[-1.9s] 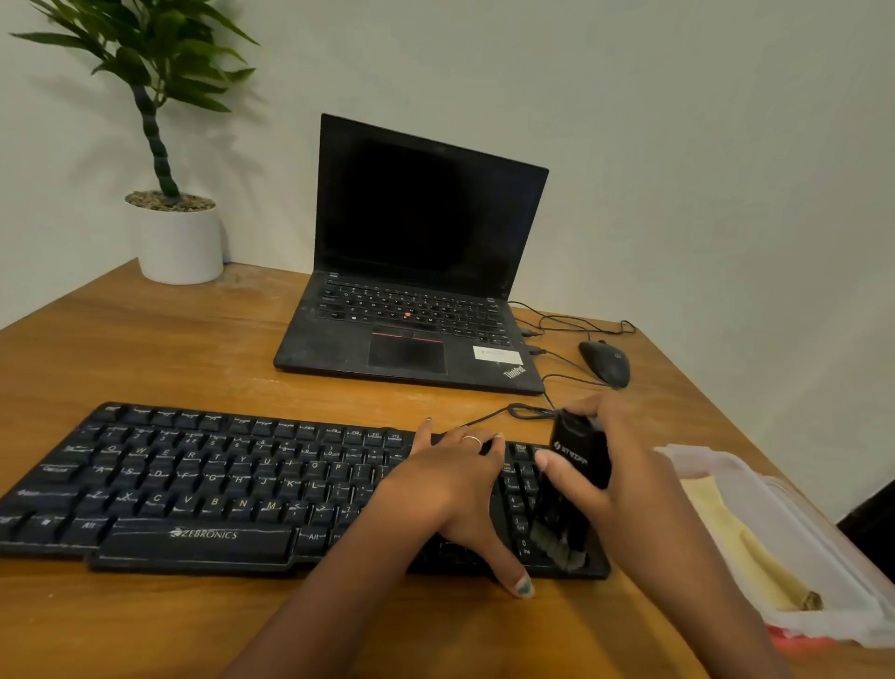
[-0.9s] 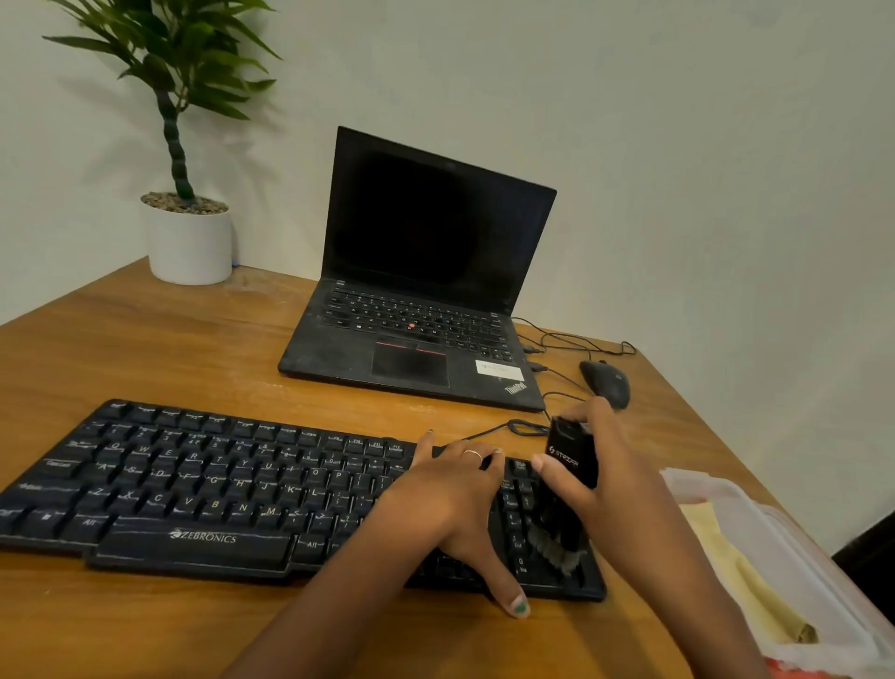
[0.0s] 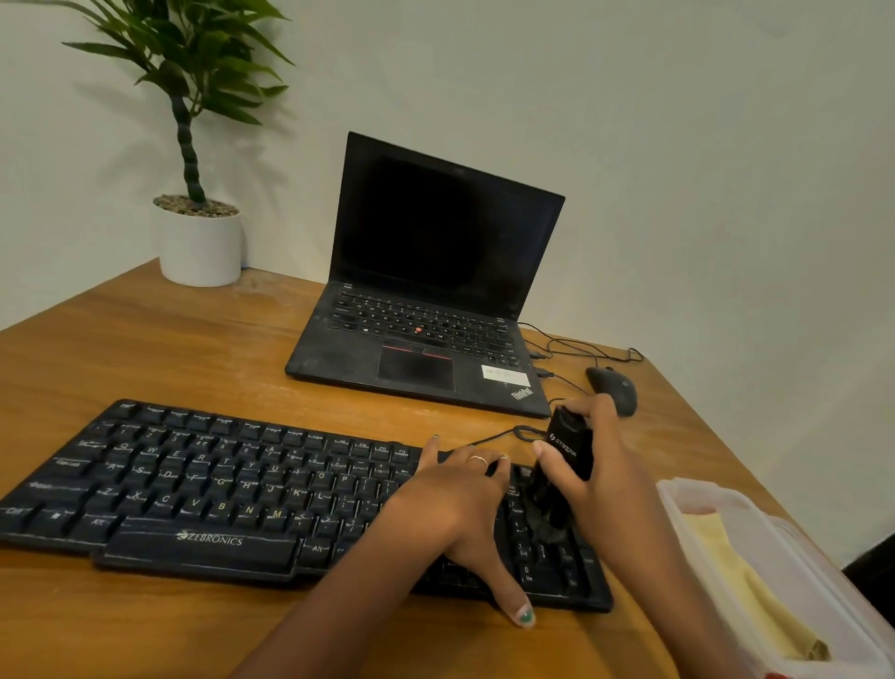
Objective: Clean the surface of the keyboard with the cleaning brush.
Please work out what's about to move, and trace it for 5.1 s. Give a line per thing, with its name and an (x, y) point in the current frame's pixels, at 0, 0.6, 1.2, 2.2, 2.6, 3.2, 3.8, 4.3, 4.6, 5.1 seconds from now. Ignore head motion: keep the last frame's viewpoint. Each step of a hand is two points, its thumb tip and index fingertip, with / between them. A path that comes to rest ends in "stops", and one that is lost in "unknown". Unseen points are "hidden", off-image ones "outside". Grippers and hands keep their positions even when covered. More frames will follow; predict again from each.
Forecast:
black cleaning brush: (559, 470) (560, 462) (549, 456) (537, 458) (544, 469) (561, 493) (567, 514) (603, 533) (603, 518) (595, 459)
right hand: (534, 436)/(563, 404) (536, 440)/(568, 405) (527, 433)/(557, 397) (512, 438)/(543, 398) (520, 442)/(550, 403) (528, 471)/(568, 436) (537, 497)/(576, 453) (568, 496)/(598, 461) (574, 485)/(604, 444) (569, 439)/(601, 398)

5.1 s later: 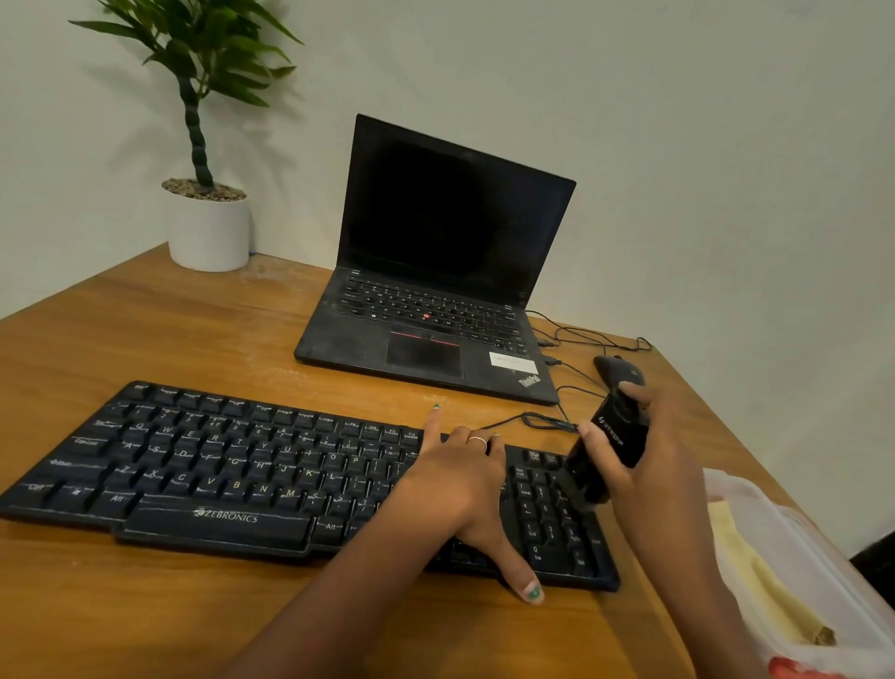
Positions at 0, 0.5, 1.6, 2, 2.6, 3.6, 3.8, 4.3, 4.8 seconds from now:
black cleaning brush: (604, 444) (587, 453) (577, 418) (594, 410) (606, 415) (633, 477) (656, 450) (643, 507) (625, 469)
right hand: (578, 424)/(611, 383) (567, 427)/(598, 393) (558, 395)/(590, 364) (575, 390)/(607, 360) (586, 395)/(617, 365) (610, 448)/(628, 420) (644, 416)/(676, 387) (617, 469)/(639, 445) (604, 438)/(630, 409)

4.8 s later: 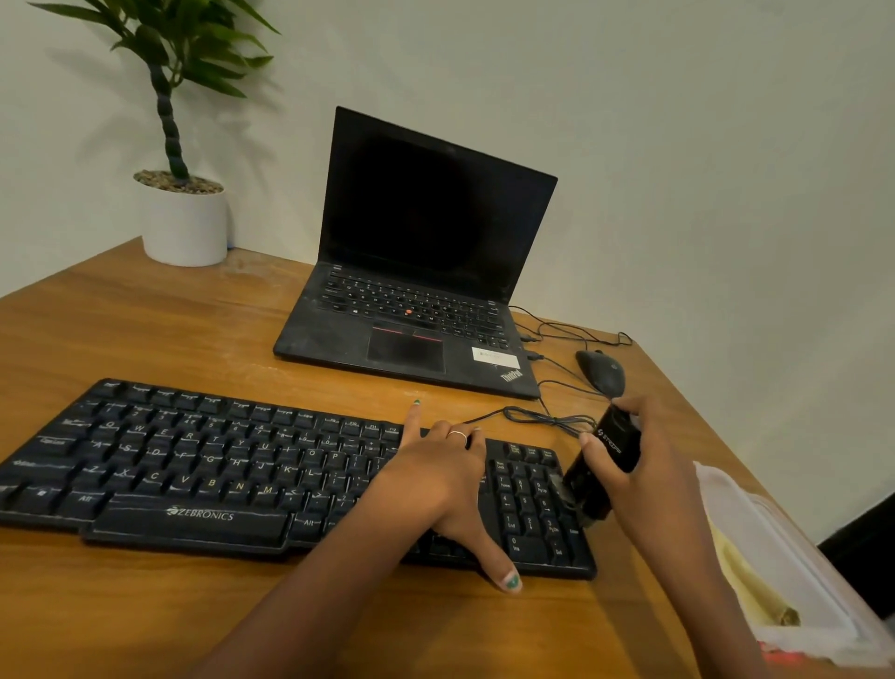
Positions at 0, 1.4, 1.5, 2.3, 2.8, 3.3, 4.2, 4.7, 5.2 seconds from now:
black cleaning brush: (601, 462) (615, 556) (609, 560) (596, 550) (561, 550) (583, 548) (582, 547) (593, 553) (621, 550)
right hand: (582, 432)/(607, 403) (593, 613)/(580, 519) (586, 616)/(572, 517) (561, 569)/(578, 506) (521, 585)/(542, 510) (550, 587)/(555, 501) (543, 559)/(568, 504) (545, 548)/(587, 515) (567, 551)/(602, 500)

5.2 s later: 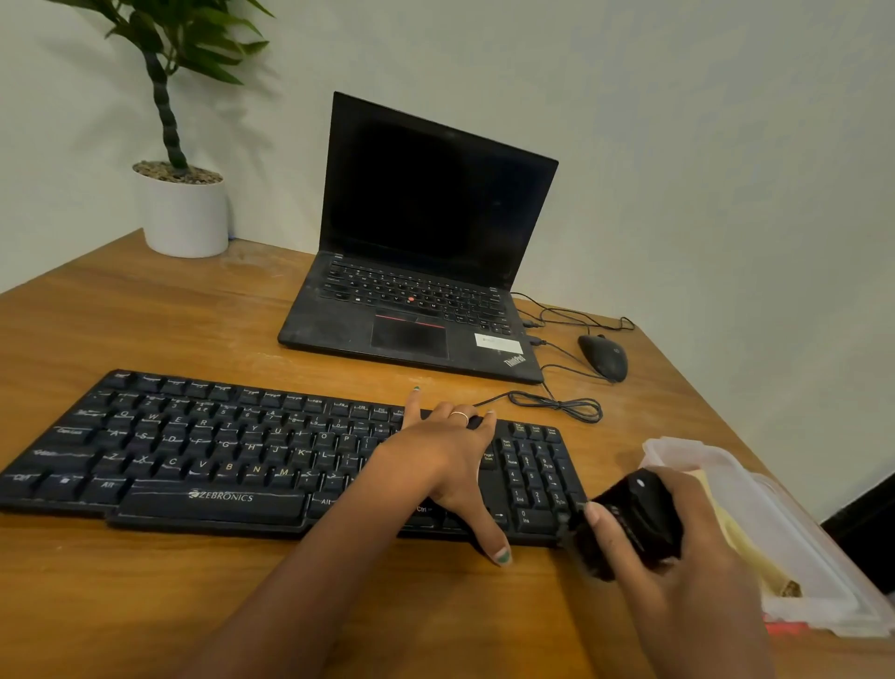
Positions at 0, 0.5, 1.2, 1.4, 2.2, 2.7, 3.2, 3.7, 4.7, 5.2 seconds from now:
black cleaning brush: (625, 524) (639, 438) (593, 419) (584, 419) (584, 401) (569, 423) (524, 387) (499, 396) (487, 385) (506, 401)
left hand: (505, 546)/(499, 402) (505, 546)/(492, 399) (507, 543)/(490, 401) (507, 543)/(490, 400) (508, 541)/(489, 398) (440, 538)/(441, 393) stops
right hand: (572, 525)/(606, 476) (617, 414)/(660, 394) (576, 388)/(603, 373) (570, 389)/(595, 383) (566, 375)/(598, 355) (542, 401)/(562, 403) (498, 380)/(523, 364) (472, 408)/(479, 371) (458, 397)/(462, 361) (479, 418)/(482, 381)

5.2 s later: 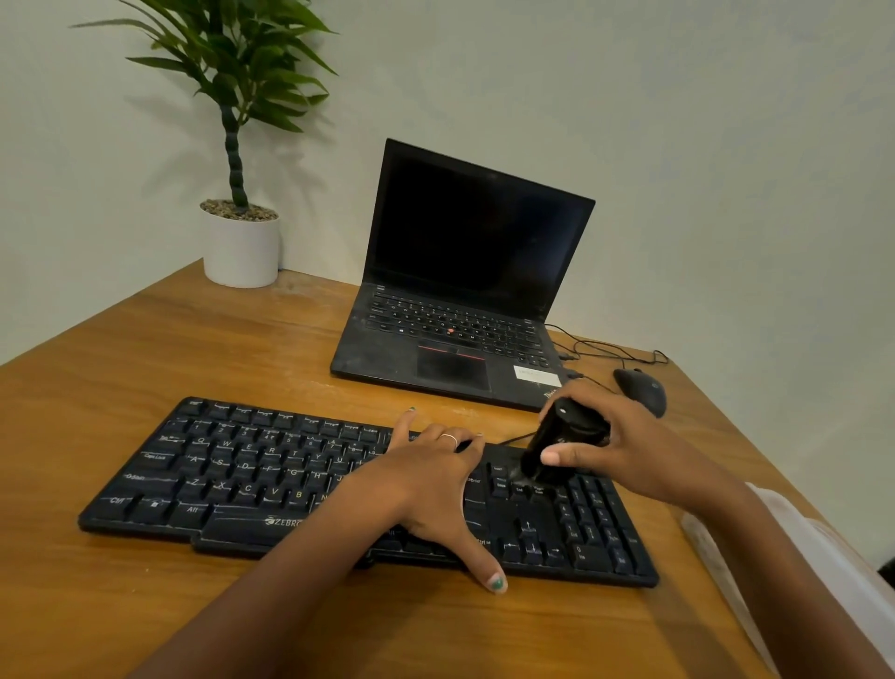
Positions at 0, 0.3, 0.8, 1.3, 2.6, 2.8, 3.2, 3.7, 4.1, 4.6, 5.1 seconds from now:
black cleaning brush: (564, 440) (568, 440) (542, 449) (544, 429) (526, 437) (545, 413) (524, 434) (575, 429) (576, 454) (569, 503) (561, 497)
right hand: (537, 455)/(538, 418) (538, 457)/(537, 420) (516, 463)/(519, 425) (511, 450)/(515, 411) (499, 419)/(514, 392) (520, 395)/(543, 372) (506, 400)/(530, 393) (553, 403)/(580, 396) (549, 428)/(574, 421) (532, 476)/(559, 461) (524, 468)/(551, 453)

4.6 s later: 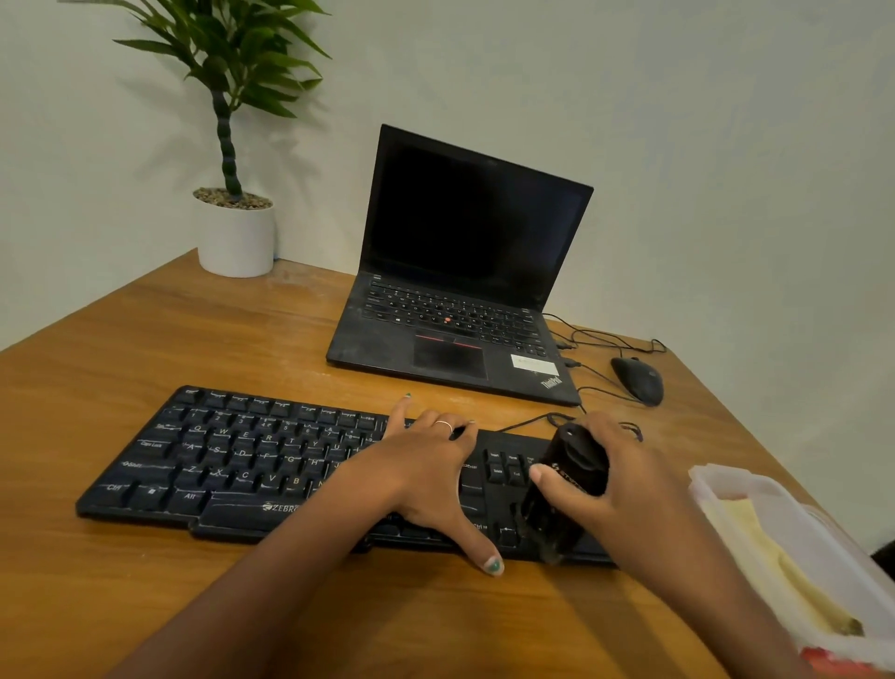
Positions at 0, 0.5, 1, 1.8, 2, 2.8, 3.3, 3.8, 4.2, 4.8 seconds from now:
black cleaning brush: (564, 487) (555, 481) (554, 482) (602, 521) (594, 511) (568, 492) (544, 465) (579, 533) (575, 538) (572, 522)
right hand: (527, 461)/(554, 446) (518, 453)/(546, 438) (518, 456)/(545, 442) (561, 484)/(591, 472) (562, 478)/(590, 468) (536, 468)/(559, 455) (518, 437)/(545, 423) (565, 573)/(561, 498) (541, 591)/(534, 525) (555, 583)/(535, 493)

